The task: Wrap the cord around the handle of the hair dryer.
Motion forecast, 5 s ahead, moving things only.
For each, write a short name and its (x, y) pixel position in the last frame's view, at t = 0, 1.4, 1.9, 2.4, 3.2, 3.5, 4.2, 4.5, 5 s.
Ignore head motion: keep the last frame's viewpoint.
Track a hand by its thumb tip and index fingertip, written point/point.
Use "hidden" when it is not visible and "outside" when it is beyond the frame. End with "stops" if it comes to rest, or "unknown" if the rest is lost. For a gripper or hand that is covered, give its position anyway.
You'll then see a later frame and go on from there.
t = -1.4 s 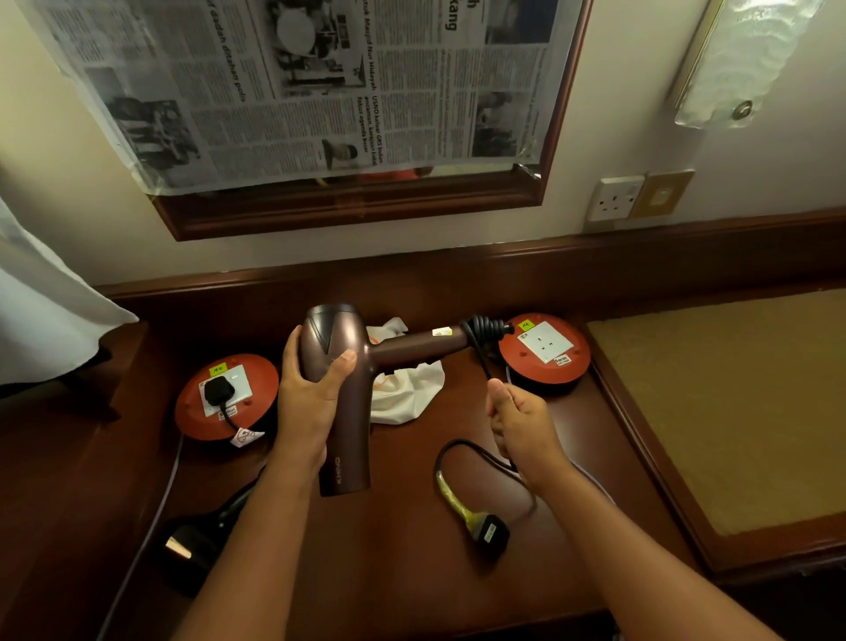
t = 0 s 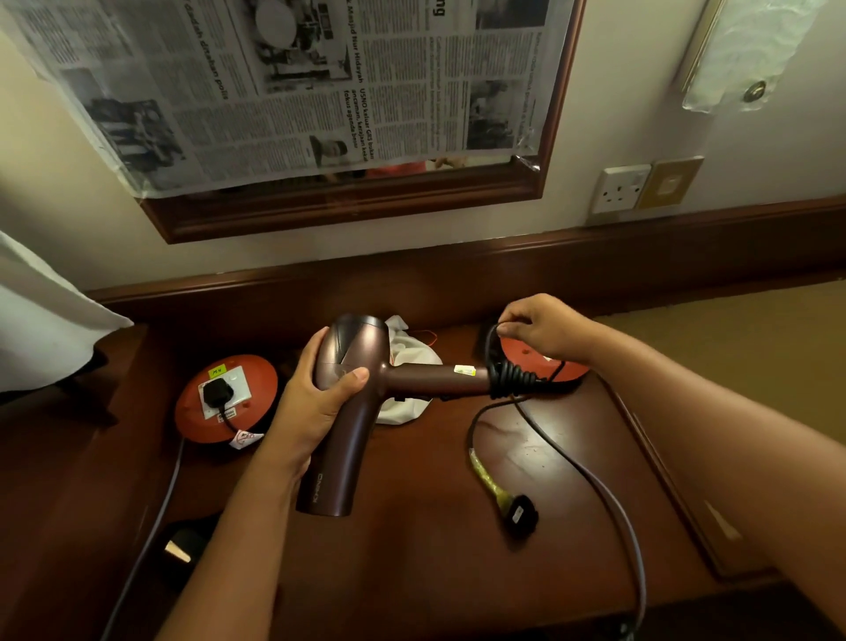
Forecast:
bronze hair dryer with cord: (362, 391) (345, 378) (347, 375) (340, 373) (333, 366) (335, 363) (347, 393) stops
left hand: (375, 371)/(332, 323) (359, 361)/(313, 320) (345, 356)/(302, 332) (336, 351)/(294, 325) (331, 345)/(294, 317) (333, 344)/(303, 314) (362, 376)/(318, 333) (355, 376)/(305, 343) (352, 375)/(305, 344)
right hand: (498, 329)/(500, 337) (469, 372)/(464, 368) (455, 402)/(443, 416) (462, 398)/(452, 413) (469, 350)/(465, 351) (470, 346)/(471, 347) (447, 356)/(449, 360) (467, 372)/(449, 379) (447, 396)/(442, 427)

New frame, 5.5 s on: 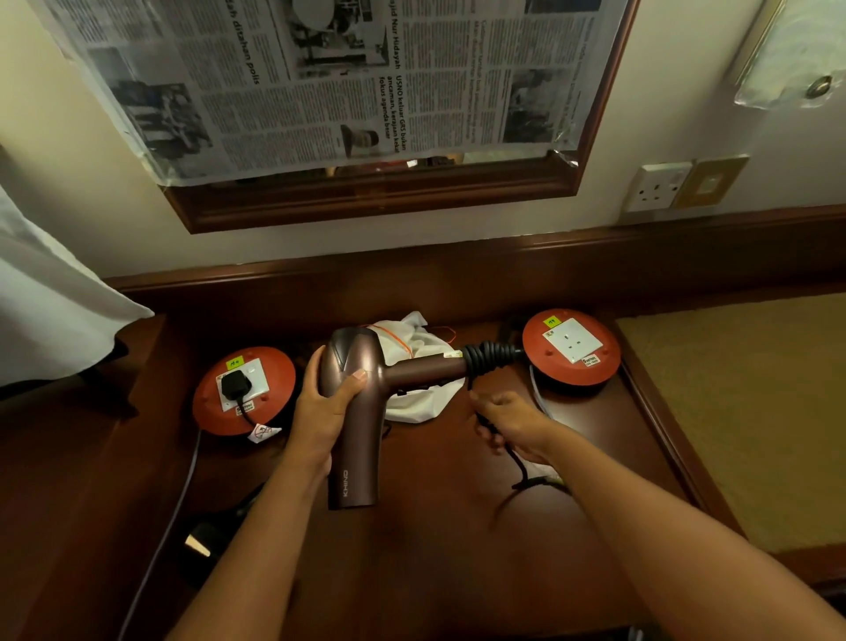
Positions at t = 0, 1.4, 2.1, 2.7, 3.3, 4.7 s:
bronze hair dryer with cord: (365, 389) (381, 401) (383, 396) (385, 378) (379, 358) (378, 392)
left hand: (364, 371)/(326, 344) (397, 385)/(362, 339) (395, 376)/(354, 338) (387, 356)/(345, 328) (377, 335)/(341, 309) (391, 372)/(367, 323)
right hand: (464, 392)/(476, 422) (487, 369)/(485, 373) (495, 383)/(487, 398) (490, 375)/(488, 405) (486, 390)/(472, 408) (494, 353)/(520, 358)

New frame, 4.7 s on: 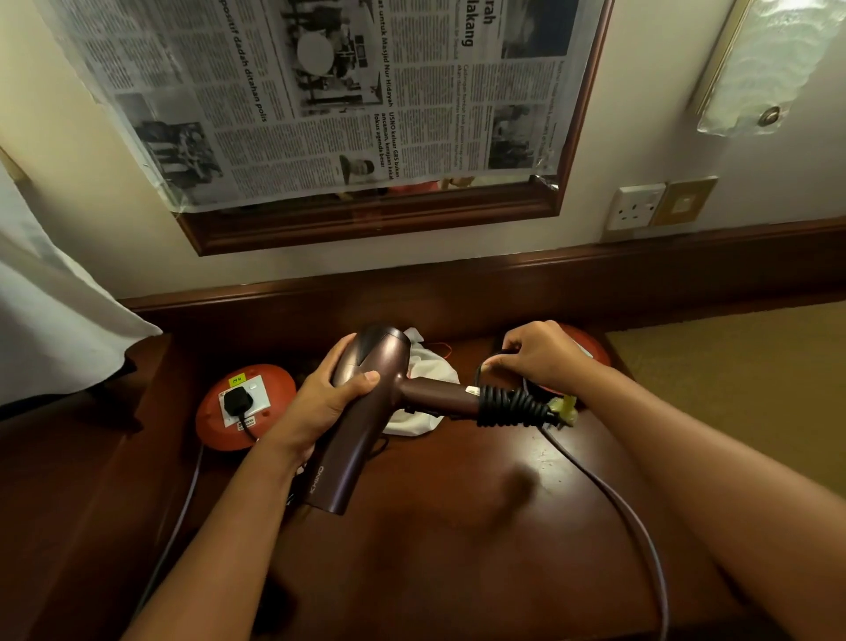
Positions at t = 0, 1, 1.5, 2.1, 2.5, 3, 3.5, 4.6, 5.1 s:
bronze hair dryer with cord: (374, 399) (380, 385) (383, 379) (376, 371) (377, 390) (386, 399) (398, 411) (448, 473) (450, 470)
left hand: (385, 377)/(364, 334) (396, 363)/(346, 325) (382, 355)/(344, 330) (371, 348)/(345, 329) (383, 366)/(364, 336) (398, 376)/(379, 329) (413, 391)/(371, 345) (455, 455)/(423, 423) (456, 455)/(426, 427)
right hand: (483, 361)/(508, 366) (493, 385)/(482, 383) (475, 400)/(471, 426) (471, 416)/(470, 439) (495, 419)/(484, 424) (501, 392)/(500, 399) (502, 395)/(491, 391) (513, 477)/(513, 454) (501, 496)/(513, 453)

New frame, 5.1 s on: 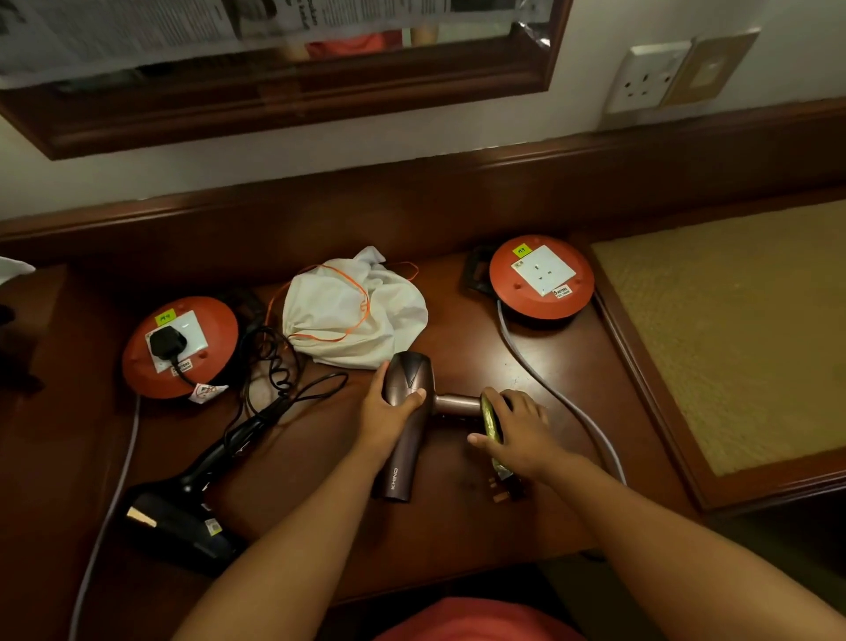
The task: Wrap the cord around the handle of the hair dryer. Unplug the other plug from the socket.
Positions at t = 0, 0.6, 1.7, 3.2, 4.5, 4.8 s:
bronze hair dryer with cord: (414, 410) (412, 405) (409, 405) (369, 398) hidden hidden
left hand: (421, 392)/(387, 362) (423, 389)/(391, 359) (409, 411)/(383, 370) (183, 386)/(179, 367) (164, 348)/(153, 330) (165, 349)/(153, 331)
right hand: (469, 433)/(484, 385) (465, 425)/(483, 382) (463, 420)/(489, 380) (232, 378)/(249, 347) (185, 342)/(176, 319) (184, 342)/(175, 319)

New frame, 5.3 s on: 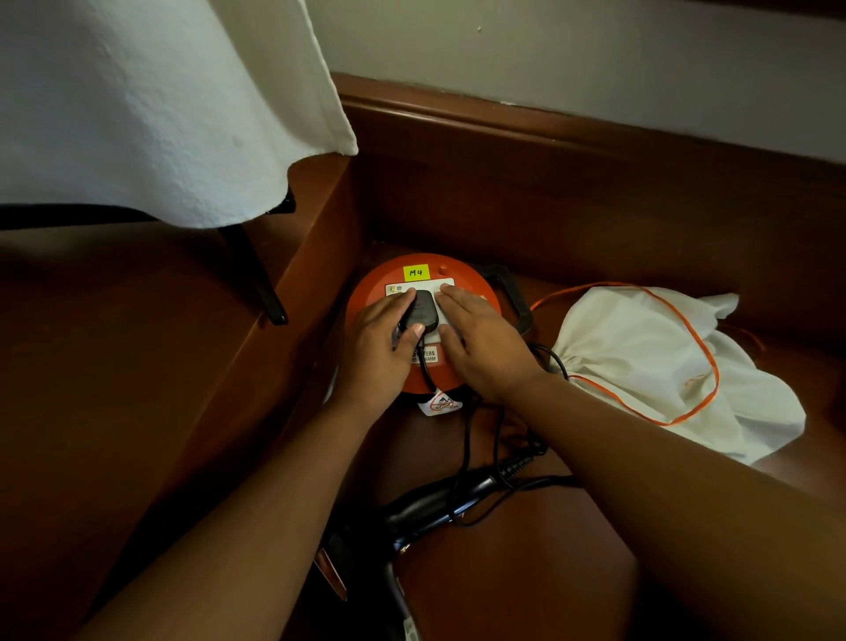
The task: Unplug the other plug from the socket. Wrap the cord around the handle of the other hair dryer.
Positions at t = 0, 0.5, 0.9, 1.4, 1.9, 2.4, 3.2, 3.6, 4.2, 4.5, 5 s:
black hair dryer with cord: (370, 545) (370, 545) (370, 545) (370, 545) (370, 545) (370, 545) (370, 545) (370, 545) (370, 545) (370, 545) (388, 587)
left hand: (417, 322)/(408, 288) (418, 322)/(407, 287) (418, 322)/(407, 287) (400, 334)/(388, 281) (412, 349)/(394, 276) (413, 350)/(394, 278) (411, 350)/(393, 278) (411, 349)/(392, 277) (409, 348)/(393, 287) (444, 450)/(434, 404) (443, 572)/(457, 508)
right hand: (441, 322)/(438, 284) (442, 315)/(439, 281) (446, 318)/(439, 279) (453, 323)/(438, 274) (433, 334)/(416, 276) (427, 326)/(410, 279) (429, 326)/(411, 277) (430, 325)/(411, 278) (476, 318)/(475, 265) (577, 383)/(595, 334) (687, 472)/(691, 548)

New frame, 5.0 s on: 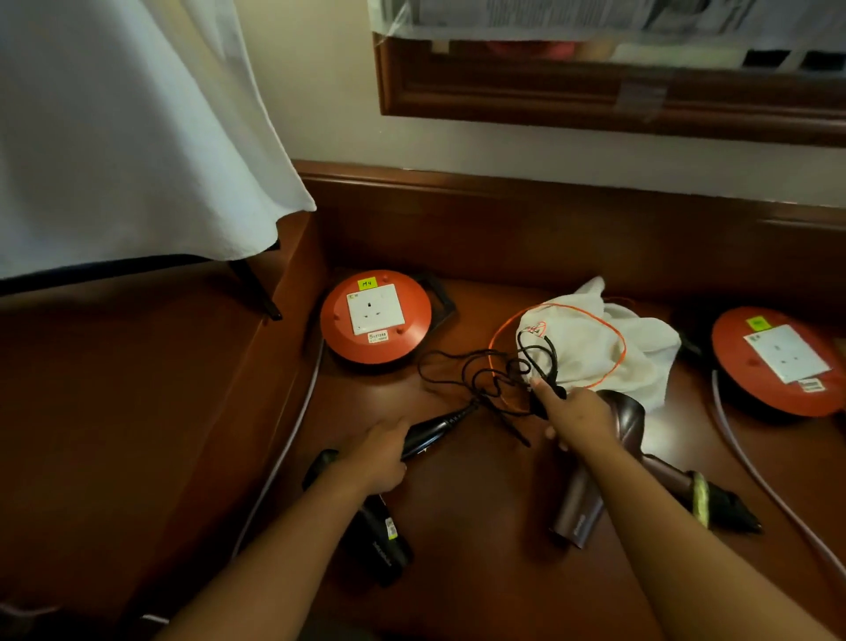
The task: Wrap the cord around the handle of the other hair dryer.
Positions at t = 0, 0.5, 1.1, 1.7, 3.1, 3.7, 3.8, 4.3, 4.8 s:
black hair dryer with cord: (370, 500) (315, 480) (364, 431) (371, 308) (408, 232) (440, 267) (443, 262) (442, 230) (413, 232)
left hand: (402, 469)/(410, 432) (363, 460)/(374, 423) (471, 417)/(464, 369) (484, 299)/(475, 247) (638, 191)/(550, 157) (762, 184)/(614, 204) (770, 190)/(637, 210) (803, 169)/(620, 189) (708, 218)/(595, 196)
right hand: (538, 375)/(551, 423) (539, 403)/(555, 430) (706, 298)/(710, 264) (698, 316)/(679, 305) (746, 251)/(716, 220) (783, 239)/(751, 244) (786, 240)/(743, 243) (783, 188)/(739, 205) (731, 161)/(723, 157)

